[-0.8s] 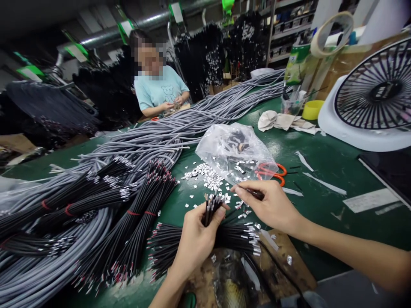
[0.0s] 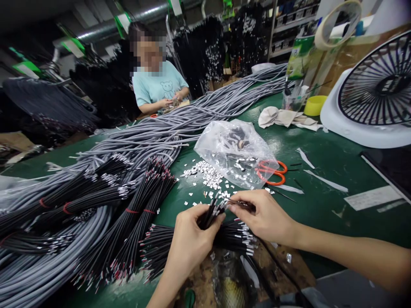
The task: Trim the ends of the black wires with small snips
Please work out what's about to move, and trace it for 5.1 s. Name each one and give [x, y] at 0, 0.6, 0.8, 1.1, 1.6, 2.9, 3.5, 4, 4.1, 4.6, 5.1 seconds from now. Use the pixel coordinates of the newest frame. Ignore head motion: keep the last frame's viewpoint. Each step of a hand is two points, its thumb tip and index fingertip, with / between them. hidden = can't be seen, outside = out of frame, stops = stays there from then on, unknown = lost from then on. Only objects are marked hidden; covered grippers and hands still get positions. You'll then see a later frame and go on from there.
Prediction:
bunch of black wires: [209, 216] [205, 219] [209, 219] [210, 218] [200, 217] [206, 219] [210, 219] [206, 212] [206, 213] [201, 211] [205, 217]
small dark snips: [242, 204] [245, 222] [244, 206] [245, 204] [243, 201] [244, 205] [245, 204] [245, 203] [245, 203] [243, 217] [247, 203]
left hand: [222, 216]/[220, 224] [221, 213]/[209, 230] [224, 215]/[218, 226] [225, 217]/[222, 227] [221, 213]/[212, 221] [228, 214]/[220, 223] [229, 216]/[224, 231] [219, 207]/[215, 219] [219, 210]/[216, 220] [214, 203]/[212, 216] [221, 212]/[218, 214]
right hand: [231, 207]/[230, 214] [225, 237]/[231, 237] [228, 210]/[226, 214] [229, 207]/[230, 217] [229, 206]/[222, 194] [230, 209]/[226, 210] [236, 204]/[230, 206] [232, 205]/[234, 214] [233, 206]/[234, 215] [235, 221]/[231, 225] [229, 205]/[224, 204]

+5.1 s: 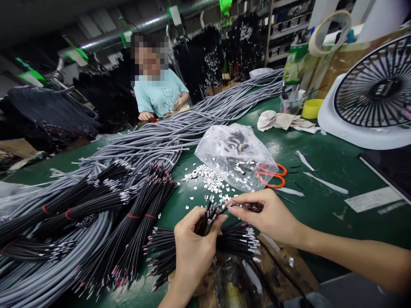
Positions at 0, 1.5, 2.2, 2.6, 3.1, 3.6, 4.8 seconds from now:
left hand: [222, 215]/[219, 218] [220, 214]/[216, 224] [228, 217]/[223, 225] [228, 218]/[222, 224] [224, 214]/[223, 227] [227, 217]/[224, 236] [222, 213]/[215, 220]

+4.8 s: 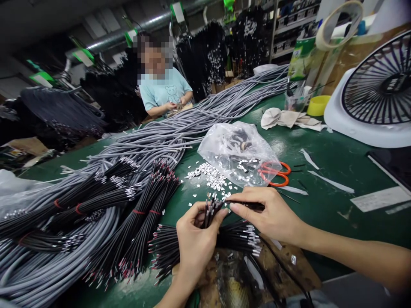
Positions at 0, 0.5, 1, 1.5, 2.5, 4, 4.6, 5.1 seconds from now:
left hand: [225, 210]/[218, 217] [229, 212]/[227, 220] [230, 214]/[223, 219] [231, 214]/[230, 232] [224, 208]/[218, 221] [229, 212]/[219, 224] [225, 207]/[225, 213] [221, 205]/[217, 219]
right hand: [233, 206]/[225, 201] [233, 208]/[228, 200] [237, 210]/[229, 210] [242, 202]/[233, 201] [232, 205]/[223, 200] [237, 208]/[228, 208] [240, 205]/[230, 201] [233, 202]/[226, 191]

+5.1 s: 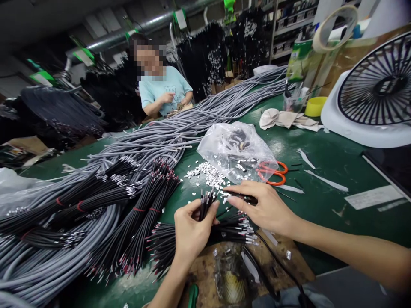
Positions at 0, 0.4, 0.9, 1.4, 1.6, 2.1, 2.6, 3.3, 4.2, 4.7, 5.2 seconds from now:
bunch of black wires: [205, 207] [207, 210] [205, 210] [210, 212] [210, 212] [211, 204] [211, 208] [205, 209] [203, 208] [210, 212] [212, 212]
left hand: [219, 203]/[215, 216] [222, 205]/[217, 213] [223, 205]/[222, 214] [228, 208]/[227, 213] [227, 207]/[226, 226] [228, 206]/[229, 207] [226, 209]/[227, 213] [220, 205]/[217, 206] [219, 203]/[219, 211] [228, 208]/[225, 209] [228, 209]/[226, 223]
right hand: [230, 199]/[224, 189] [230, 200]/[223, 199] [229, 203]/[227, 197] [236, 204]/[230, 207] [237, 205]/[230, 207] [239, 192]/[232, 190] [233, 200]/[232, 207] [229, 202]/[222, 197] [231, 201]/[225, 200] [231, 205]/[223, 201] [236, 203]/[227, 201]

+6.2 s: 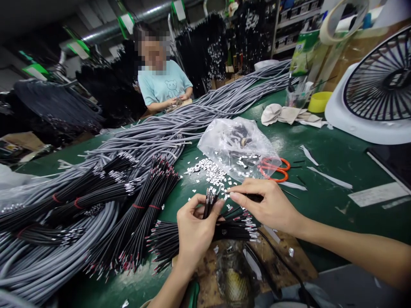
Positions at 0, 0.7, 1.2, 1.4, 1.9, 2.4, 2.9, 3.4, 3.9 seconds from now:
left hand: [224, 202]/[217, 210] [224, 202]/[217, 204] [228, 204]/[223, 213] [228, 205]/[225, 207] [227, 201]/[223, 208] [226, 200]/[220, 210] [218, 197]/[219, 211] [227, 205]/[227, 209] [227, 205]/[225, 206]
right hand: [233, 195]/[226, 195] [233, 195]/[226, 194] [232, 199]/[228, 194] [235, 200]/[229, 200] [229, 203]/[234, 209] [232, 196]/[225, 192] [232, 198]/[225, 197] [233, 200]/[228, 200] [233, 203]/[225, 199]

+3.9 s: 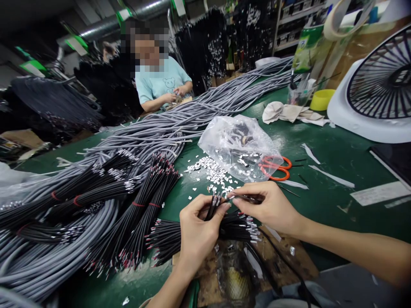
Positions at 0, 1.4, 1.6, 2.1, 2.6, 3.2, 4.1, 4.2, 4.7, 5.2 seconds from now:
bunch of black wires: [213, 208] [209, 203] [211, 205] [210, 204] [212, 207] [212, 208] [208, 200] [208, 200] [209, 204] [204, 204]
small dark snips: [248, 198] [248, 186] [246, 195] [247, 195] [248, 191] [249, 196] [252, 191] [250, 188] [246, 195] [246, 196]
left hand: [228, 203]/[226, 205] [224, 198]/[219, 215] [225, 201]/[217, 217] [226, 201]/[219, 203] [226, 200]/[225, 216] [230, 202]/[228, 212] [224, 196]/[223, 202] [222, 195]/[221, 203] [225, 199]/[223, 200] [222, 196]/[224, 206]
right hand: [234, 202]/[226, 197] [234, 192]/[229, 183] [233, 194]/[225, 188] [233, 195]/[227, 196] [234, 194]/[229, 190] [235, 198]/[227, 197] [232, 195]/[232, 199] [231, 195]/[229, 194] [231, 196]/[224, 191] [232, 195]/[225, 192]

